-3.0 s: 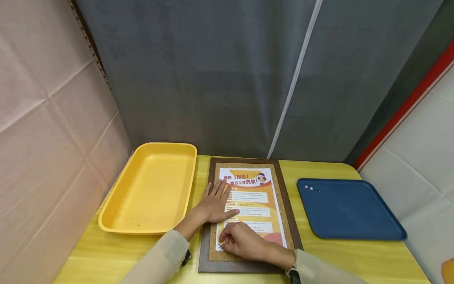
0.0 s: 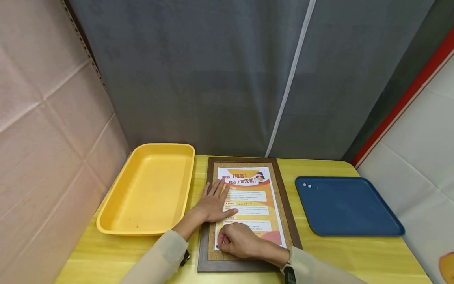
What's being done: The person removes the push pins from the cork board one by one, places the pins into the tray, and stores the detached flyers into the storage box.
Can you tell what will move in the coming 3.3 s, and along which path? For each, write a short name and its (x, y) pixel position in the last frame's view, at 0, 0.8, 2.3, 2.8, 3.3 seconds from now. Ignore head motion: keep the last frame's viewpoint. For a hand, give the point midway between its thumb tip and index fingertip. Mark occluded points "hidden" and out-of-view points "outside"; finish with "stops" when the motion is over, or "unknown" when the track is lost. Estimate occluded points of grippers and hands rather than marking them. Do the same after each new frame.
small push pin: hidden hidden (239, 221) (255, 212) (272, 204)
right hand: (220, 250) (220, 252) (242, 224) (258, 215) (274, 206)

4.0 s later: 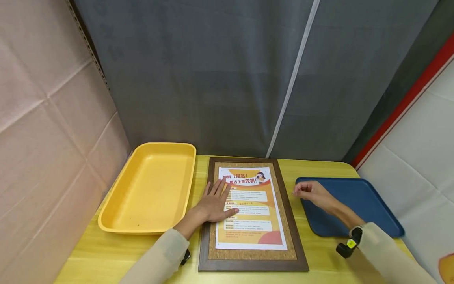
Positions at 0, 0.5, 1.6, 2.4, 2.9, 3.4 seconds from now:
small push pin: (294, 193) (305, 190) (310, 196) hidden hidden hidden
right hand: (296, 196) (308, 192) (312, 199) (302, 190) (285, 189) (278, 191)

